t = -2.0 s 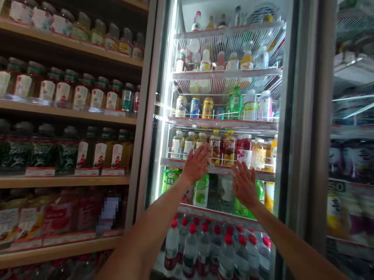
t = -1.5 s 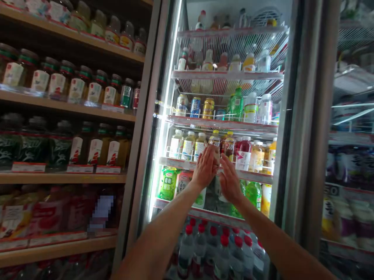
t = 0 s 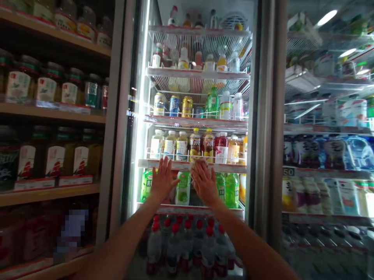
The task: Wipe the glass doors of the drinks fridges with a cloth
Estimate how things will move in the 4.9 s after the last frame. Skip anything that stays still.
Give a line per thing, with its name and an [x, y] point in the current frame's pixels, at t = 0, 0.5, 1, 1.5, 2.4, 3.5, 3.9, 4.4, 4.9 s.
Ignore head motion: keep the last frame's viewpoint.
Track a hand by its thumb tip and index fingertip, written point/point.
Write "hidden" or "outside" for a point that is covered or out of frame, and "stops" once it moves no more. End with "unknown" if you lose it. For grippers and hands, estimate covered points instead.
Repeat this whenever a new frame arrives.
small beige cleaning cloth: [198, 169] [208, 171] [202, 176] [202, 181] [248, 195] [225, 204] [235, 208] [232, 207] [238, 198]
left hand: [179, 177]/[171, 160] [177, 183]/[170, 164] [177, 187]/[171, 168] [177, 193]/[171, 173] [178, 204]/[172, 180] [176, 211]/[173, 191] [176, 212]/[173, 193] [177, 217]/[173, 197] [177, 217]/[173, 197]
right hand: [195, 179]/[191, 170] [202, 180]/[200, 170] [198, 187]/[195, 177] [198, 191]/[196, 180] [236, 197]/[241, 185] [218, 214]/[217, 202] [225, 216]/[224, 204] [224, 215]/[223, 202] [226, 207]/[227, 194]

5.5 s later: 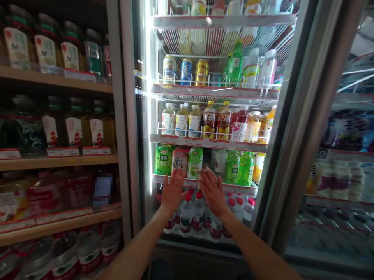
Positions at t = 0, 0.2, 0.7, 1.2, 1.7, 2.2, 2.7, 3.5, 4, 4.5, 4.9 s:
small beige cleaning cloth: [205, 176] [215, 168] [188, 165] [164, 159] [141, 166] [175, 155] [209, 155] [248, 150] [267, 160] [226, 162] [213, 159]
left hand: [185, 190]/[184, 173] [178, 187]/[172, 170] [157, 185]/[151, 169] [140, 184]/[133, 167] [127, 183]/[119, 168] [157, 165]/[150, 148] [191, 159]/[185, 141] [194, 160]/[186, 141] unknown
right hand: [205, 188]/[199, 179] [208, 179]/[204, 169] [186, 178]/[180, 170] [165, 174]/[159, 167] [142, 177]/[136, 171] [176, 164]/[168, 158] [207, 162]/[200, 155] [243, 161]/[241, 149] [258, 168]/[259, 154] [227, 171]/[221, 162] [216, 167]/[210, 159]

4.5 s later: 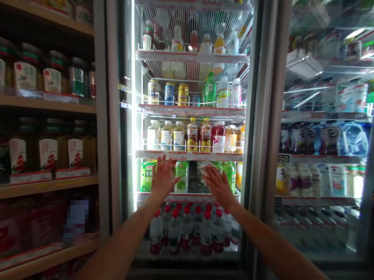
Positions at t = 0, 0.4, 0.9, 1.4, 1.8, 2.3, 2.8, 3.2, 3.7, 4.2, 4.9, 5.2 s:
small beige cleaning cloth: [209, 173] [198, 172] [201, 162] [211, 155] [205, 156] [198, 158] [208, 152] [205, 152] [197, 159] [201, 152] [204, 150] [210, 141]
right hand: [210, 182]/[205, 174] [200, 179]/[194, 172] [201, 170]/[194, 162] [209, 164]/[204, 155] [204, 164]/[200, 154] [200, 166]/[194, 158] [207, 162]/[202, 153] [205, 161]/[199, 152] [198, 167]/[191, 159] [201, 162]/[196, 152] [201, 162]/[197, 151] [204, 154]/[203, 143]

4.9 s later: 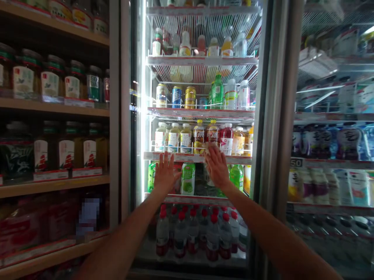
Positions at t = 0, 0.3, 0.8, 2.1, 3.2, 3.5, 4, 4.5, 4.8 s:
small beige cleaning cloth: [211, 152] [217, 144] [206, 147] [207, 158] [233, 178] [253, 161] [237, 174] [197, 181] [206, 151]
left hand: [181, 171]/[173, 155] [181, 172]/[173, 155] [177, 177]/[173, 158] [173, 188]/[170, 170] stops
right hand: [208, 164]/[204, 153] [211, 157]/[210, 145] [203, 160]/[199, 151] [206, 171]/[201, 162] [230, 183]/[225, 174] [246, 174]/[246, 161] [231, 182]/[229, 171] [199, 187]/[193, 180] [202, 164]/[199, 154]

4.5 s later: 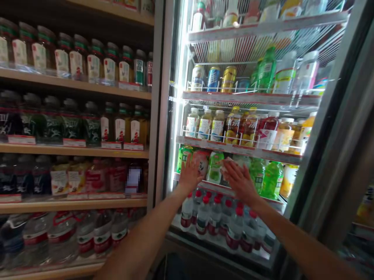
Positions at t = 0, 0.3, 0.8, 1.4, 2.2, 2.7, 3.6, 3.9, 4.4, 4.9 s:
small beige cleaning cloth: [228, 169] [244, 139] [220, 136] [220, 137] [266, 139] [270, 136] [239, 126] [246, 133] [257, 136] [224, 121]
left hand: [203, 176]/[201, 157] [203, 174]/[200, 156] [196, 154]/[189, 140] [203, 153]/[197, 137] [204, 151]/[198, 135] [205, 150]/[198, 134] [219, 150]/[221, 133] [239, 144]/[246, 129] [258, 142]/[262, 137] [226, 133]/[229, 120]
right hand: [230, 175]/[223, 167] [237, 153]/[235, 141] [220, 148]/[214, 140] [221, 146]/[214, 139] [265, 150]/[258, 137] [264, 145]/[257, 134] [235, 139]/[230, 126] [243, 144]/[250, 126] [267, 145]/[273, 128] [268, 149]/[275, 133]

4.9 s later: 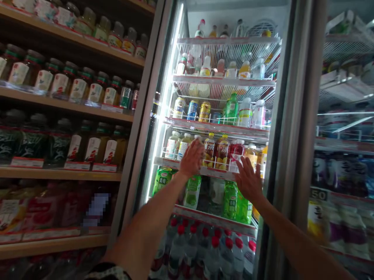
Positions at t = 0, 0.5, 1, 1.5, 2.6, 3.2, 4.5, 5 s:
small beige cleaning cloth: [198, 147] [198, 146] [201, 148] [201, 154] [180, 152] [205, 164] [188, 156] [195, 156]
left hand: [199, 158]/[202, 147] [201, 155]/[204, 148] [203, 156]/[205, 146] [203, 162]/[208, 154] [187, 160]/[188, 149] [202, 173]/[209, 166] [194, 165]/[198, 155] [197, 166]/[203, 157]

